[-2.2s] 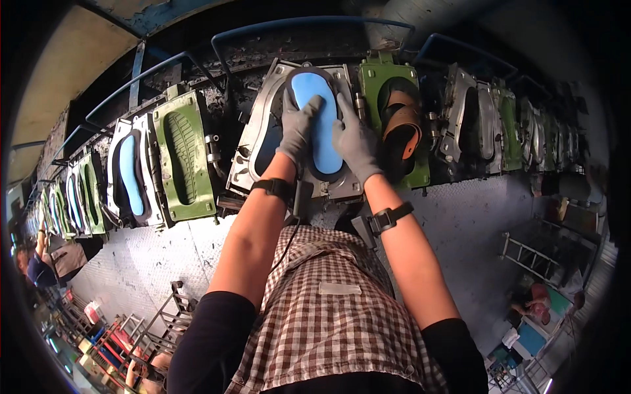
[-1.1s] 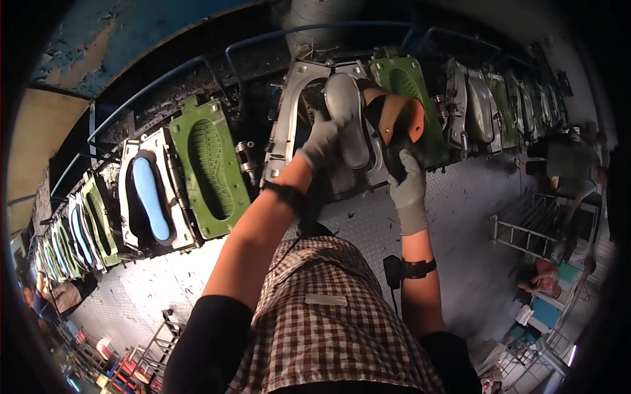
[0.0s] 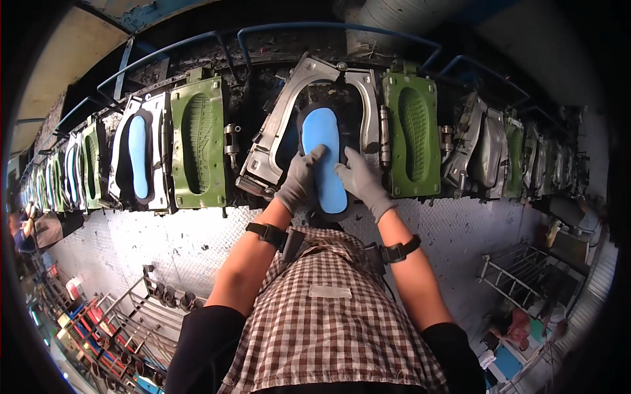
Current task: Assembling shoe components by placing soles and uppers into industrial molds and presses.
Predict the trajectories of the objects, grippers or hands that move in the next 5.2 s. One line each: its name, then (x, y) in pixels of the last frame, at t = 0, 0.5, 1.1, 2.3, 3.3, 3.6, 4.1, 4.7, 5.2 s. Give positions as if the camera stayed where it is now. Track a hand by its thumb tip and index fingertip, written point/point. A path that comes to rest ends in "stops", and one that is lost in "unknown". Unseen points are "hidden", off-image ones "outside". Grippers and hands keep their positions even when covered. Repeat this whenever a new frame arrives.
brown sandal upper with blue insole: (324, 158) (348, 132) (346, 135) (347, 131) (346, 120) (346, 120) (346, 120) (343, 132) (214, 172)
silver hinged mold frame: (276, 128) (276, 128) (280, 120) (317, 148) (321, 146) (319, 145) (315, 137) (325, 131) (325, 131)
left hand: (323, 151)/(326, 148) (345, 120)/(332, 106) (261, 197)/(273, 185) (350, 220)/(345, 219) (355, 219)/(350, 224) (356, 220)/(353, 224) (348, 192)/(357, 195) (292, 114)/(299, 115) (289, 218)/(291, 220)
right hand: (339, 168)/(345, 150) (361, 139)/(366, 116) (324, 122)/(323, 120) (335, 176)/(326, 146) (335, 168)/(327, 146) (335, 165)/(328, 143) (335, 156)/(331, 131) (329, 90)/(331, 80) (346, 72)/(347, 62)

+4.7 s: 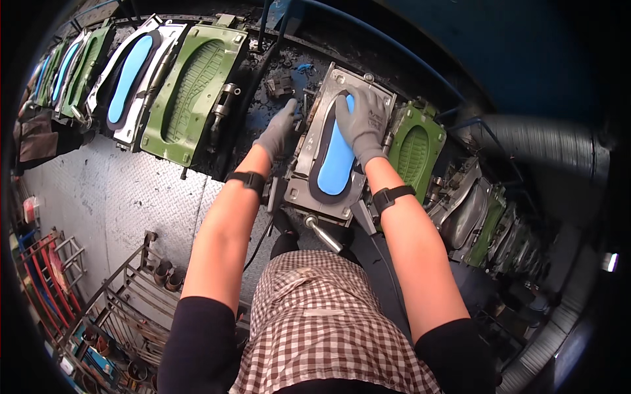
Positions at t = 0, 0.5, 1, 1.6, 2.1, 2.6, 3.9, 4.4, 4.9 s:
brown sandal upper with blue insole: (339, 146) (194, 136) stops
brown sandal upper with blue insole: hidden hidden hidden (113, 323) (124, 314) (181, 293) (498, 308) (467, 275) (461, 237)
brown sandal upper with blue insole: hidden hidden hidden (181, 380) (177, 371) (159, 334) (493, 290) (492, 305) (492, 305)
brown sandal upper with blue insole: hidden hidden hidden (160, 372) (160, 366) (161, 321) (491, 293) (494, 304) (494, 304)
brown sandal upper with blue insole: hidden hidden hidden (129, 349) (114, 331) (173, 309) (497, 299) (498, 309) (498, 309)
silver metal shoe last: hidden hidden hidden hidden hidden hidden (407, 259) (407, 259) (384, 258)
left hand: (297, 106)/(304, 109) (255, 208)/(257, 209) (229, 381)/(226, 379) (156, 360)/(172, 374) (160, 359)/(165, 359) (174, 350)/(168, 343) (492, 296)/(485, 290) (452, 291)/(450, 281) (394, 240)/(390, 234)
right hand: (342, 98)/(349, 88) (367, 87)/(372, 77) (246, 132)/(238, 116) (116, 320)/(100, 313) (121, 316)/(116, 310) (185, 289)/(179, 286) (484, 310)/(488, 309) (458, 300)/(464, 289) (433, 260)/(443, 251)

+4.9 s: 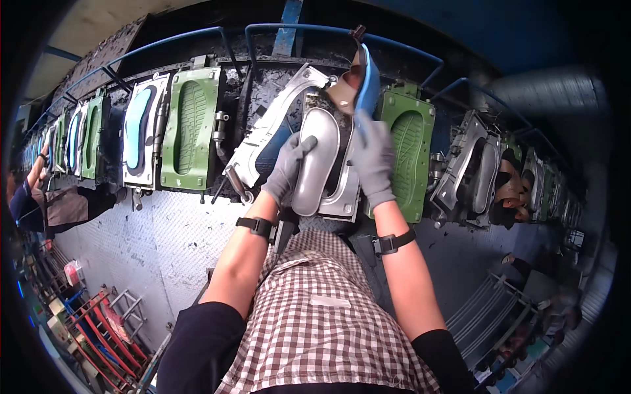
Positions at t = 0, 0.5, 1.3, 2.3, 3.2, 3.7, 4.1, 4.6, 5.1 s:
brown sandal upper with blue insole: (359, 87) (297, 168) (326, 141) (346, 140) stops
brown sandal upper with blue insole: (508, 185) (508, 185) (508, 185) (505, 189) (490, 185) (475, 193) (487, 177) (497, 183) (497, 183)
brown sandal upper with blue insole: (516, 193) (516, 193) (516, 193) (516, 193) (516, 193) (516, 193) (516, 193) (519, 192) (543, 197)
brown sandal upper with blue insole: (526, 199) (526, 199) (526, 199) (526, 199) (526, 199) (526, 199) (526, 199) (520, 200) (551, 201)
left hand: (309, 136)/(315, 139) (285, 161)/(291, 154) (312, 142)/(299, 123) (448, 152)/(433, 120) (468, 224)/(462, 219) (472, 183)/(466, 180) (480, 166)/(471, 160) (500, 204)/(507, 180) (532, 201)/(533, 185)
right hand: (359, 134)/(361, 117) (312, 177)/(319, 160) (363, 163)/(373, 142) (491, 206)/(496, 208) (474, 208)/(471, 200) (471, 195)/(473, 182) (486, 180)/(491, 164) (511, 217)/(528, 209) (549, 215)/(557, 209)

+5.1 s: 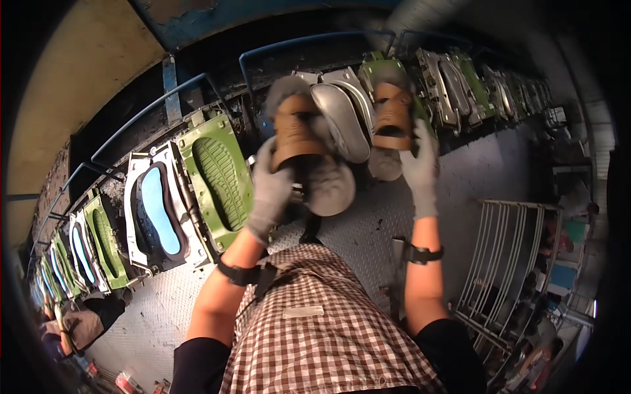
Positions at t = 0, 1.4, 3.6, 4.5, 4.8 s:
brown sandal upper with blue insole: (304, 143) (352, 146) (365, 114) stops
brown sandal upper with blue insole: (391, 118) (413, 119) (471, 80) (449, 106) (449, 104)
left hand: (291, 166)/(280, 138) (337, 143)/(326, 141) (448, 94)/(440, 87) (456, 98)/(447, 97) (452, 93)/(443, 93)
right hand: (404, 147)/(416, 124) (362, 156)/(361, 134) (483, 90)/(479, 86) (458, 104)/(451, 95) (458, 107)/(455, 95)

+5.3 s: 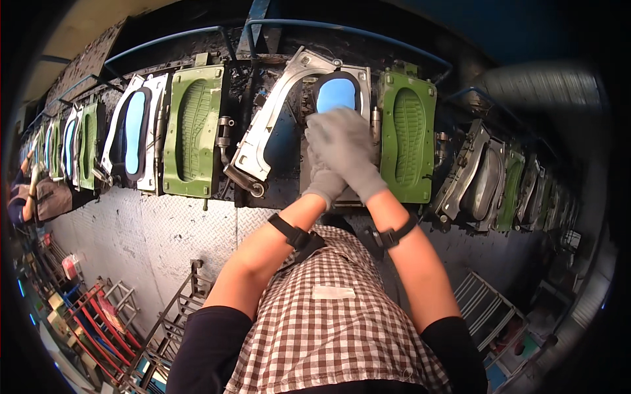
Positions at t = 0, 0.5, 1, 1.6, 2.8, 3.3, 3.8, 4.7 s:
brown sandal upper with blue insole: (335, 113) (341, 131) (340, 134) (339, 117) (356, 128) (388, 181) stops
silver hinged mold frame: (268, 118) (278, 120) (310, 140) (305, 132) (317, 122) (318, 135) (431, 203) (431, 203)
left hand: (350, 159)/(342, 130) (256, 192)/(264, 187) (324, 222)/(326, 211) (349, 197)/(355, 195) (291, 166)/(304, 176) (280, 178)/(293, 192) (301, 167)/(287, 150) (484, 294)/(483, 288)
right hand: (320, 131)/(313, 119) (317, 112)/(315, 109) (326, 96)/(329, 80) (323, 170)/(315, 147) (343, 83)/(348, 70) (379, 197)/(389, 189) (460, 224)/(463, 208) outside

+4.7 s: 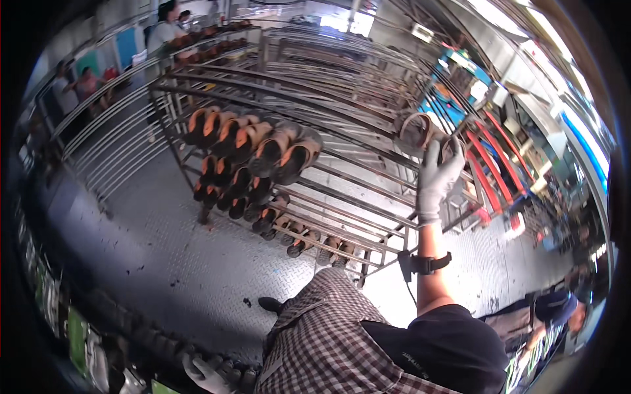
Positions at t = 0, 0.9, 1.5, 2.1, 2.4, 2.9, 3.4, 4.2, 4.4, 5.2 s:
brown sandal upper with blue insole: (418, 134) (189, 278) outside outside outside outside outside stops
brown sandal upper with grey footbed: (449, 153) (171, 258) outside stops
left hand: (194, 356)/(187, 350) (212, 342)/(174, 344) outside outside outside outside outside outside outside outside/(261, 386)
right hand: (435, 143)/(454, 138) (207, 266)/(191, 244) outside outside outside outside outside outside outside outside

